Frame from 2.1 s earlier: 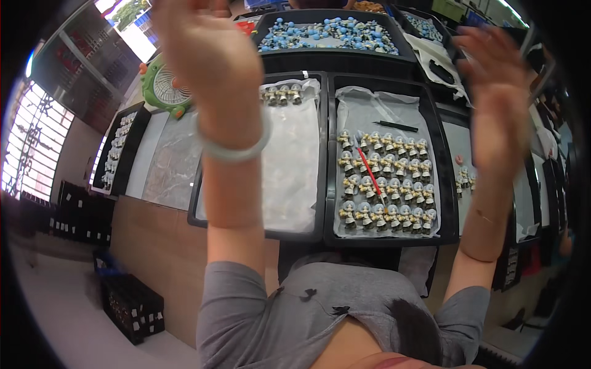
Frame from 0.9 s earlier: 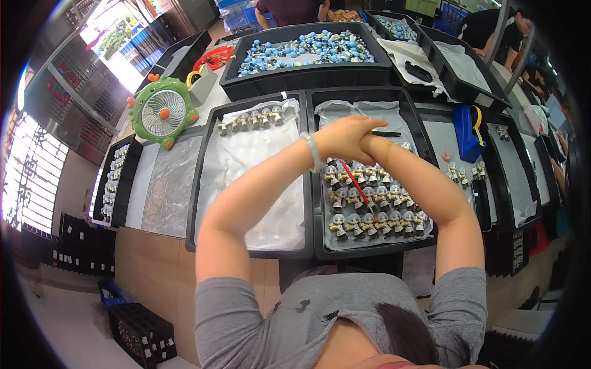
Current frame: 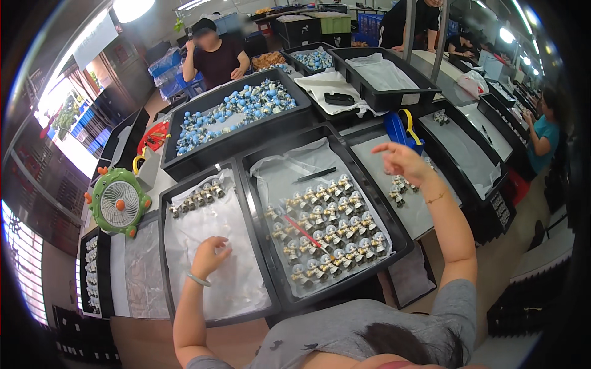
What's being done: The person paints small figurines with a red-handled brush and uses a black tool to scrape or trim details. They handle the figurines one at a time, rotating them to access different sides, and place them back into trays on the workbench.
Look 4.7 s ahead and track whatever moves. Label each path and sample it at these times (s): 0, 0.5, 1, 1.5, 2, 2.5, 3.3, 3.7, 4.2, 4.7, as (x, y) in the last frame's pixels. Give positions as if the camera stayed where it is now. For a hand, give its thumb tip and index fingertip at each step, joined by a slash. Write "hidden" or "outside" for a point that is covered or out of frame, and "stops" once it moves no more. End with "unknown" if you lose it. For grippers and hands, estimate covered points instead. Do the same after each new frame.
red-handled paintbrush: (307, 234) (307, 234) (307, 232) (308, 225) (329, 182) (321, 205) (319, 204) (317, 206) (315, 210) (316, 228)
blue-haired figurine: (287, 206) (287, 206) (287, 206) (290, 204) (265, 229) (268, 247) (282, 260) (282, 260) (288, 261) (283, 257)
left hand: (228, 251)/(224, 241) (234, 249)/(232, 240) (269, 216)/(272, 212) (288, 202)/(280, 197) (252, 238)/(260, 211) (269, 264)/(269, 222) (291, 275)/(272, 239) (290, 272)/(276, 238) (289, 275)/(277, 243) (288, 271)/(274, 243)
right hand: (383, 154)/(375, 155) (319, 174)/(317, 174) (309, 229)/(317, 221) (315, 232)/(321, 230) (339, 179)/(333, 177) (341, 200)/(332, 194) (344, 200)/(334, 192) (340, 202)/(331, 196) (337, 205)/(326, 202) (318, 236)/(317, 240)

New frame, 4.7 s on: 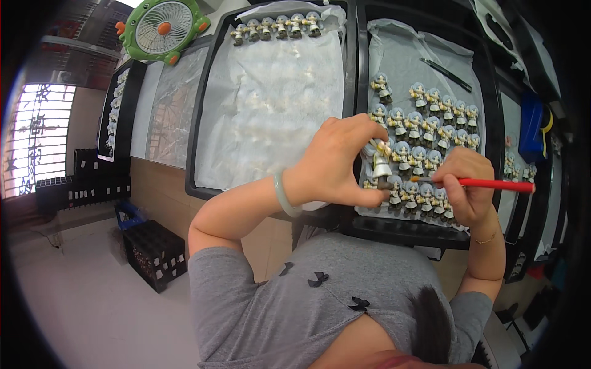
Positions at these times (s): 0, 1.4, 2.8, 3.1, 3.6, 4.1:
red-handled paintbrush: (473, 183) (458, 151) (451, 146) (453, 153) (465, 155) (459, 150)
blue-haired figurine: (380, 162) (332, 27) (331, 23) (330, 20) (333, 27) (334, 21)
left hand: (376, 187)/(381, 138) (328, 44)/(331, 17) (327, 38)/(336, 15) (328, 29)/(330, 17) (334, 30)/(334, 21) (333, 25)/(331, 14)
right hand: (449, 178)/(443, 179) (440, 155)/(438, 155) (436, 154)/(434, 156) (435, 155)/(434, 156) (446, 156)/(442, 156) (444, 151)/(438, 151)

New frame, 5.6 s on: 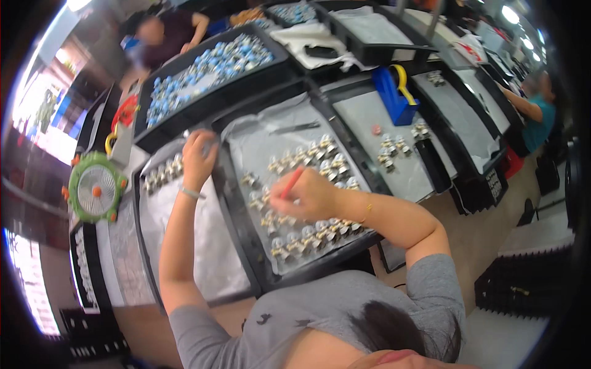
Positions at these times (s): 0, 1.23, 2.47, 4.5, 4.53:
red-handled paintbrush: (286, 189) (312, 165) (308, 169) (337, 142) (337, 142)
blue-haired figurine: (250, 181) (240, 213) (264, 236) (150, 204) (150, 204)
left hand: (215, 144)/(213, 136) (245, 231)/(248, 187) (273, 250)/(254, 213) (251, 157)/(256, 145) (258, 158)/(262, 147)
right hand: (277, 204)/(279, 201) (284, 168)/(275, 168) (292, 171)/(283, 174) (316, 138)/(303, 149) (312, 139)/(301, 150)

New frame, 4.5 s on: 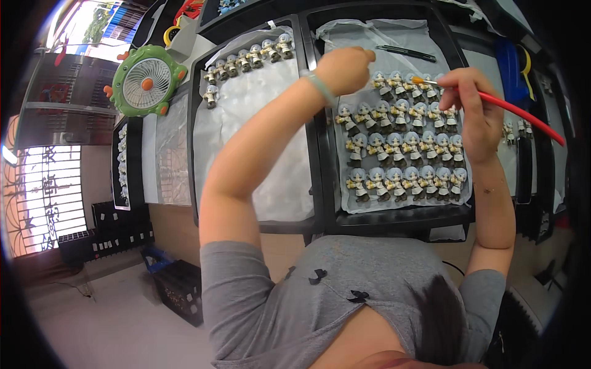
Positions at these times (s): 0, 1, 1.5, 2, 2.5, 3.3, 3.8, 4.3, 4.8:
red-handled paintbrush: (489, 98) (456, 118) (448, 117) (444, 118) (420, 154) (451, 129) (518, 88) (482, 87) (459, 112)
blue-haired figurine: (380, 85) (335, 149) (339, 157) (338, 166) (345, 167) (221, 91) stops
blue-haired figurine: (396, 85) (396, 85) (396, 85) (396, 85) (396, 85) (396, 85) (396, 85) (379, 70) (337, 147)
left hand: (360, 71)/(366, 60) (335, 191)/(335, 104) (333, 197)/(335, 119) (342, 188)/(346, 136) (344, 188)/(339, 143) (225, 103)/(218, 80) (288, 64)/(294, 39) (374, 65)/(375, 50) (339, 188)/(345, 108)
right hand: (463, 77)/(441, 82) (430, 109)/(412, 117) (427, 108)/(409, 117) (426, 109)/(408, 118) (400, 159)/(389, 156) (414, 123)/(405, 132) (507, 69)/(477, 51) (454, 67)/(432, 70) (442, 99)/(416, 105)

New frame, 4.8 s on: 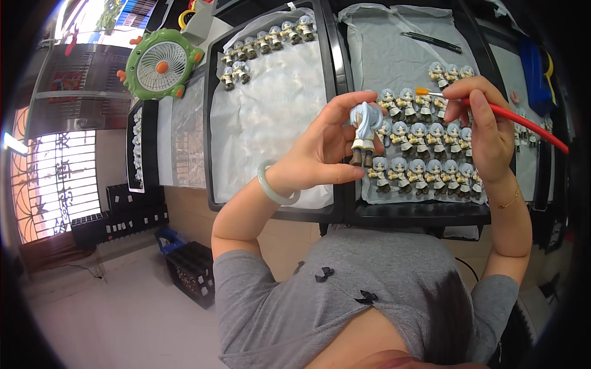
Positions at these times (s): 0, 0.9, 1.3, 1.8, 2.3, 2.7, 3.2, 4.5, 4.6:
red-handled paintbrush: (494, 109) (433, 81) (384, 79) stops
black craft knife: (432, 42) (432, 42) (431, 40) (421, 17) (433, 123) (414, 152) (401, 156) stops
blue-haired figurine: (364, 134) (364, 142) (341, 135) (326, 162) (344, 162) (364, 160) (360, 160) (365, 158) (365, 159)
left hand: (364, 178)/(372, 93) (352, 177)/(374, 107) (297, 98)/(377, 130) (279, 109)/(370, 177) (307, 114)/(377, 176) (338, 125)/(381, 158) (333, 124)/(381, 166) (343, 128)/(379, 159) (345, 130)/(382, 160)
right hand: (476, 92)/(448, 96) (422, 89)/(428, 104) (435, 36)/(435, 32) (430, 28)/(427, 20) (443, 135)/(424, 111) (428, 158)/(408, 138) (413, 165)/(395, 142) (406, 166)/(394, 148) (407, 167)/(394, 150)

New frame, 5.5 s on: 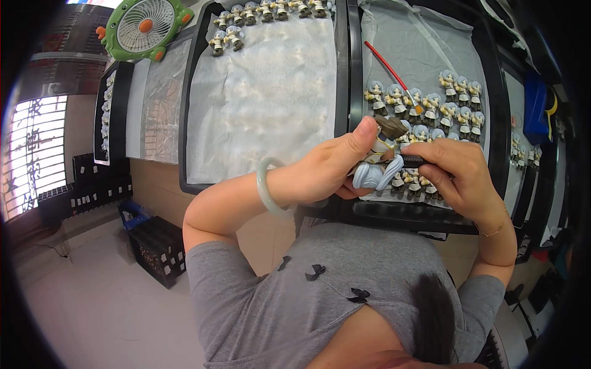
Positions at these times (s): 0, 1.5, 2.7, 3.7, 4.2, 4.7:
black craft knife: (417, 161) (419, 151) (490, 116) (471, 214) (469, 209) (465, 219)
blue-haired figurine: (381, 157) (376, 150) (363, 120) (378, 183) (379, 184) (376, 189)
left hand: (363, 117)/(390, 163) (363, 126)/(381, 159) (344, 110)/(392, 137) (398, 217)/(409, 156) (397, 215)/(410, 165) (390, 222)/(407, 171)
right hand: (420, 170)/(410, 149) (420, 159)/(406, 134) (481, 127)/(475, 93) (448, 223)/(445, 196) (435, 212)/(432, 190) (423, 211)/(430, 194)

